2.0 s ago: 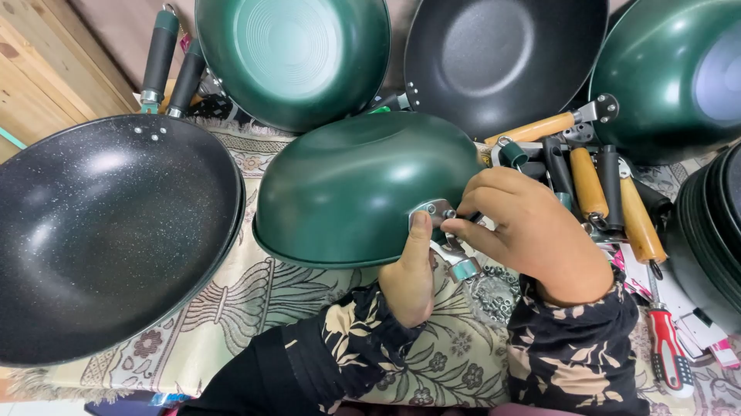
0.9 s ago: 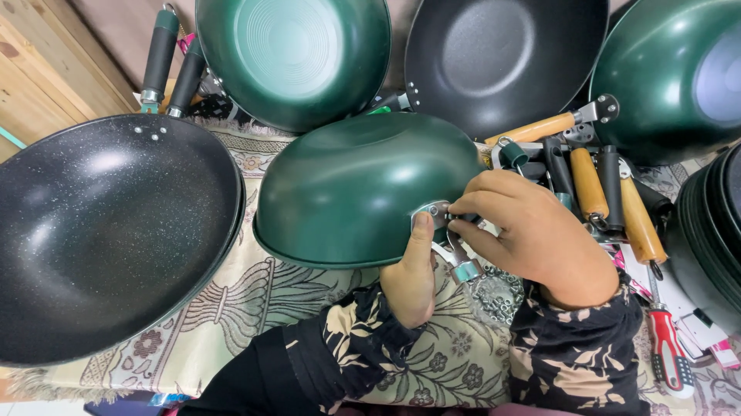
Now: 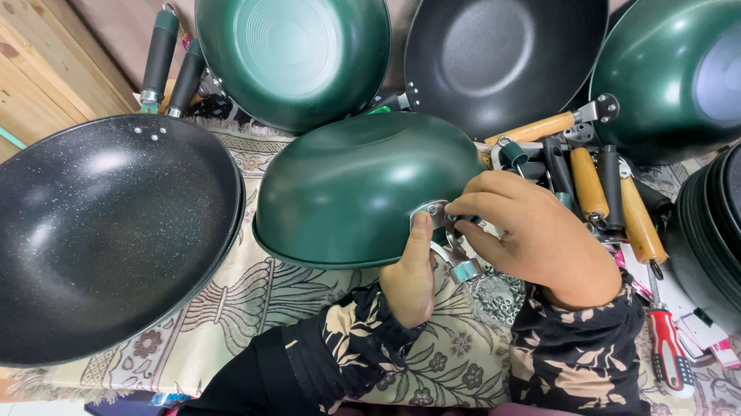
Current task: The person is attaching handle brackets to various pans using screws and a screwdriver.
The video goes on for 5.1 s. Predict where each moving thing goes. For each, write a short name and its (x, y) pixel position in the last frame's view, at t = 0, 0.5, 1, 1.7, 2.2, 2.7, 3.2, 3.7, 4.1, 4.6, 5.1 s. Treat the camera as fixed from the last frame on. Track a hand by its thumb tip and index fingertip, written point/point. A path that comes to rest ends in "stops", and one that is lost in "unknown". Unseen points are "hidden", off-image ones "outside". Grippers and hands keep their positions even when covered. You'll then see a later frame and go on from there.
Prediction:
left hand: (419, 221)/(422, 215) (420, 221)/(423, 222) (420, 221)/(422, 210) (419, 222)/(423, 222) (417, 228)/(419, 216) (393, 229)/(413, 226) (396, 227)/(416, 221) (397, 226)/(412, 215) (399, 225)/(423, 220) stops

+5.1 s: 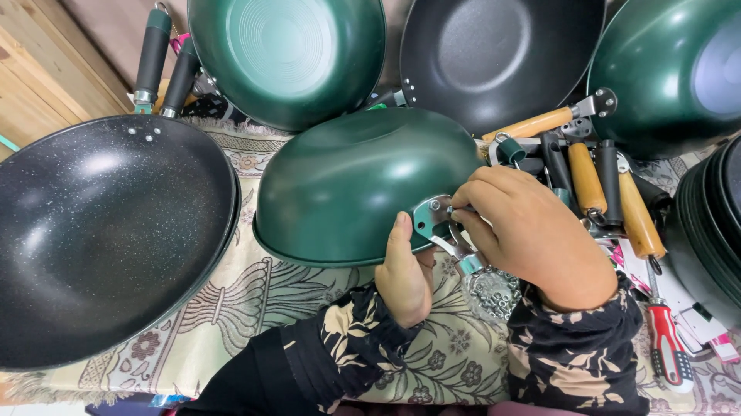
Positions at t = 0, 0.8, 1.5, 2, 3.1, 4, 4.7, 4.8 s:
green wok pan: (366, 186) (365, 185) (366, 185) (375, 194) (393, 192) (383, 191) stops
metal handle bracket: (442, 231) (439, 228) (438, 228) (447, 241) (457, 250) (447, 247) stops
small steel nut: (449, 209) (447, 209) (448, 210) (454, 223) (462, 228) (455, 227) stops
left hand: (400, 220)/(417, 215) (397, 220)/(414, 211) (392, 220)/(409, 210) (419, 245)/(417, 227) (437, 269)/(446, 251) (427, 268)/(424, 267) (434, 276)/(424, 247) (436, 276)/(426, 247)
right hand: (462, 220)/(459, 204) (462, 222)/(454, 205) (472, 240)/(445, 176) (479, 246)/(453, 186) (481, 295)/(475, 280) (499, 250)/(486, 252) (484, 268)/(485, 268) (483, 268)/(484, 268)

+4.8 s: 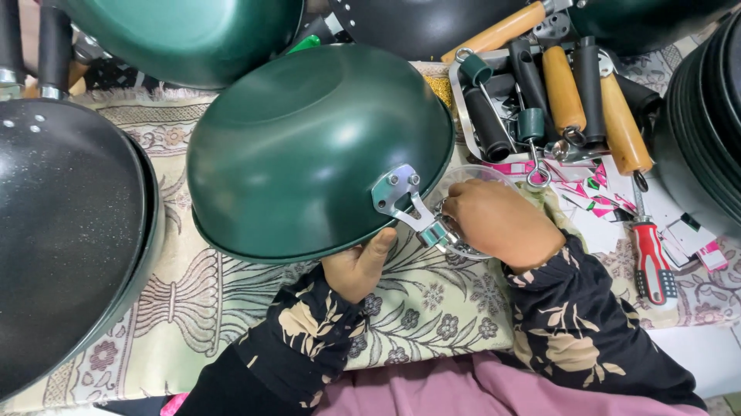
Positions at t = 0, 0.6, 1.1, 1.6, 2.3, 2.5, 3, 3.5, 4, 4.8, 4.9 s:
green wok pan: (320, 151) (319, 153) (310, 148) (318, 156) (325, 144) (326, 139) (337, 154) (340, 162) (336, 166) (367, 161) (368, 167)
metal handle bracket: (409, 205) (407, 203) (390, 192) (400, 190) (404, 175) (407, 174) (405, 194) (408, 207) (396, 204) (468, 171) (471, 175)
small steel nut: (413, 179) (413, 178) (398, 169) (407, 175) (413, 155) (415, 153) (413, 172) (415, 184) (403, 182) (475, 147) (477, 151)
left hand: (398, 235)/(382, 205) (386, 229)/(381, 234) (382, 217)/(363, 187) (341, 214)/(384, 211) (324, 199)/(390, 196) (325, 197)/(390, 195) (326, 215)/(388, 211) (322, 232)/(388, 223) (339, 230)/(327, 201) (440, 186)/(394, 152) (444, 188)/(410, 161)
right hand: (452, 215)/(454, 213) (453, 218)/(459, 217) (467, 196)/(457, 187) (425, 226)/(422, 216) (399, 140)/(398, 162) (405, 140)/(399, 161) (410, 153)/(403, 167) (409, 177)/(401, 184) (390, 175)/(381, 176) (457, 174)/(451, 152) (457, 183)/(450, 168)

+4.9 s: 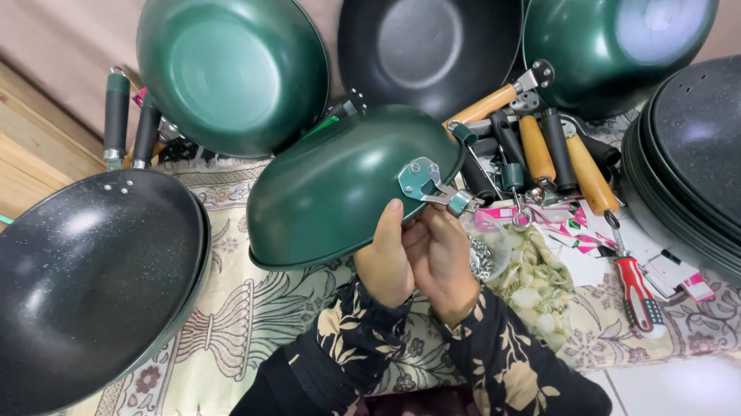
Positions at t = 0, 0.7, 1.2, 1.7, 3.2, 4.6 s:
green wok pan: (353, 186) (332, 210) (317, 196) stops
metal handle bracket: (431, 187) (406, 223) (396, 211) stops
small steel nut: (433, 169) (404, 201) (394, 193) stops
left hand: (409, 197)/(385, 181) (375, 246)/(368, 226) (365, 235)/(360, 221) (379, 228)/(347, 214) (373, 222)/(340, 204) (361, 223)/(365, 217)
right hand: (424, 197)/(417, 185) (420, 218)/(404, 224) (429, 209)/(419, 212) (439, 233)/(434, 229) (450, 229)/(447, 234) (410, 216)/(403, 206)

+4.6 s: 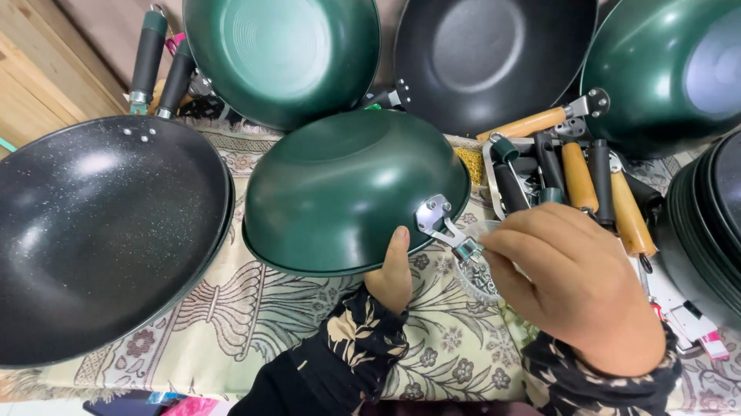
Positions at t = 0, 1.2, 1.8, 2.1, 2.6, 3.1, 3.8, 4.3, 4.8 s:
metal handle bracket: (445, 225) (430, 213) (428, 212) (427, 211) (427, 213) stops
small steel nut: (482, 245) (425, 222) hidden hidden hidden (421, 229) (420, 225) hidden hidden
left hand: (401, 234)/(405, 227) (403, 236)/(405, 226) (401, 237)/(401, 222) (402, 239)/(400, 226) (401, 240)/(399, 226) (401, 241)/(400, 228) (399, 240)/(394, 224) (400, 239)/(393, 224) (399, 240)/(383, 213)
right hand: (490, 249)/(491, 239) (429, 237)/(423, 226) (436, 238)/(421, 226) (432, 239)/(420, 226) (434, 242)/(421, 228) (427, 236)/(426, 224) (430, 236)/(431, 220) (431, 239)/(420, 231) (439, 237)/(425, 225)

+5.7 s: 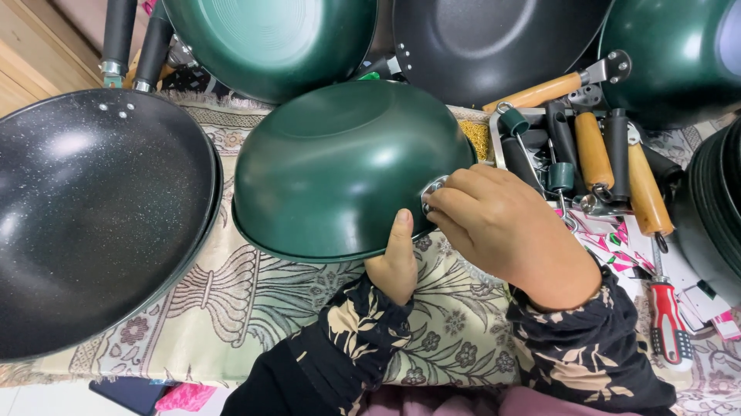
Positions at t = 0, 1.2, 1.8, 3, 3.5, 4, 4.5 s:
right hand: (435, 215)/(429, 200) (438, 210)/(445, 207) (444, 219)/(435, 208) stops

